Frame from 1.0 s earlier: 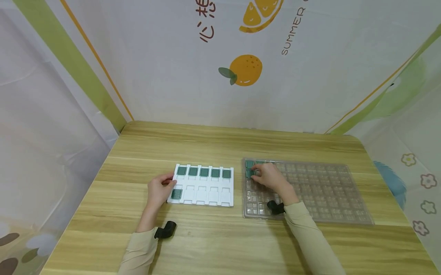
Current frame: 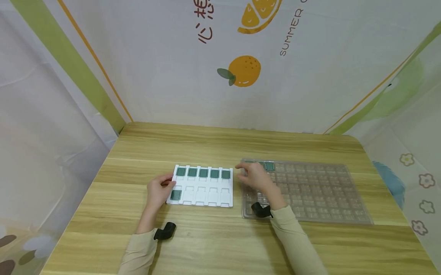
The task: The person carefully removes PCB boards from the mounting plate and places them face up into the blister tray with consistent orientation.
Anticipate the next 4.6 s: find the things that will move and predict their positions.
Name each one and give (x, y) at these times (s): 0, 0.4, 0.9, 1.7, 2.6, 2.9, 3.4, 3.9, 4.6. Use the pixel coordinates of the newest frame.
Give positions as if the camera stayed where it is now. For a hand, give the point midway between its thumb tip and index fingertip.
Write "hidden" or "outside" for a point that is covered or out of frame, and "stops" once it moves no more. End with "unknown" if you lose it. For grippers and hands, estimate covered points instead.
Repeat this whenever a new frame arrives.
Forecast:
green square PCB: (176, 195) (176, 195) (176, 195) (176, 195) (176, 195) (176, 195) (180, 192) (199, 183) (220, 180)
right hand: (233, 173) (221, 175) (207, 181) (178, 195) (173, 196) (174, 197) (178, 194) (196, 184) (217, 183)

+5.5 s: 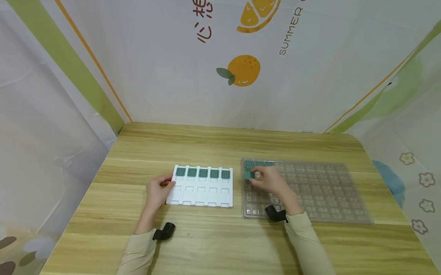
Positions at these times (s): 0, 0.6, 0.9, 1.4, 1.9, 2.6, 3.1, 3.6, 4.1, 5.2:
green square PCB: (250, 175) (259, 174) stops
right hand: (247, 177) (257, 175) (258, 175) (259, 175) (259, 175) (255, 173) (247, 172) (237, 171) (227, 173) (223, 175)

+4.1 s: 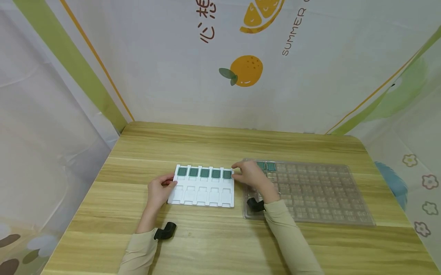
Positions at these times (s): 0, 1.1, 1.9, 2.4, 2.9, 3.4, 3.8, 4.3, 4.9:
green square PCB: (227, 174) (227, 173) (239, 171) (251, 170) (263, 171) (270, 174) stops
right hand: (228, 173) (224, 175) (237, 172) (246, 172) (258, 173) (268, 175) stops

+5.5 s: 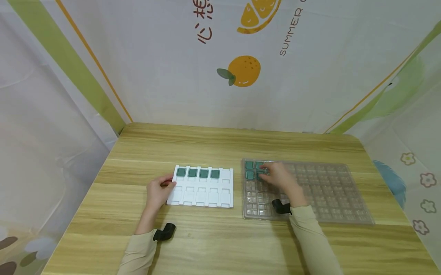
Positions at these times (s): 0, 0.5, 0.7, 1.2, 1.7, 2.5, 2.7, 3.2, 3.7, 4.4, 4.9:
green square PCB: (215, 174) (215, 174) (215, 174) (215, 174) (215, 174) (215, 174) (215, 174) (220, 172) (230, 173) (246, 178) (250, 184)
right hand: (256, 173) (241, 171) (236, 171) (220, 171) (213, 173) (212, 174) (212, 174) (217, 174) (227, 175) (242, 180) (247, 186)

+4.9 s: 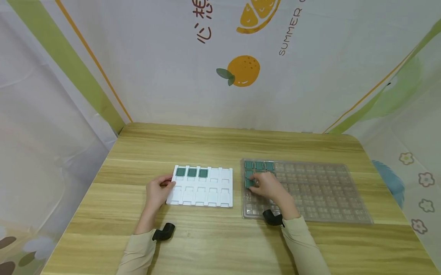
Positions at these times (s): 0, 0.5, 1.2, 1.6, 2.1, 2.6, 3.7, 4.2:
right hand: (247, 185) (247, 186) (247, 184) (242, 181) (230, 179) (216, 177) (201, 174) (200, 174)

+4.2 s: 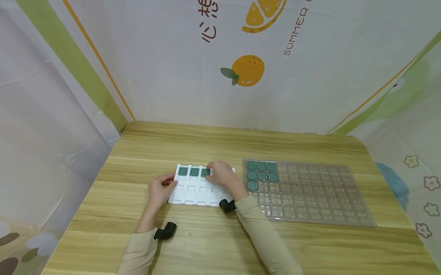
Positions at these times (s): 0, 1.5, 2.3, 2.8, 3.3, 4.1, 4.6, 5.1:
green square PCB: (205, 173) (221, 173) (250, 173) (261, 177) (264, 183) stops
right hand: (203, 173) (219, 174) (246, 175) (257, 178) (261, 184) (262, 186) (261, 183) (250, 177)

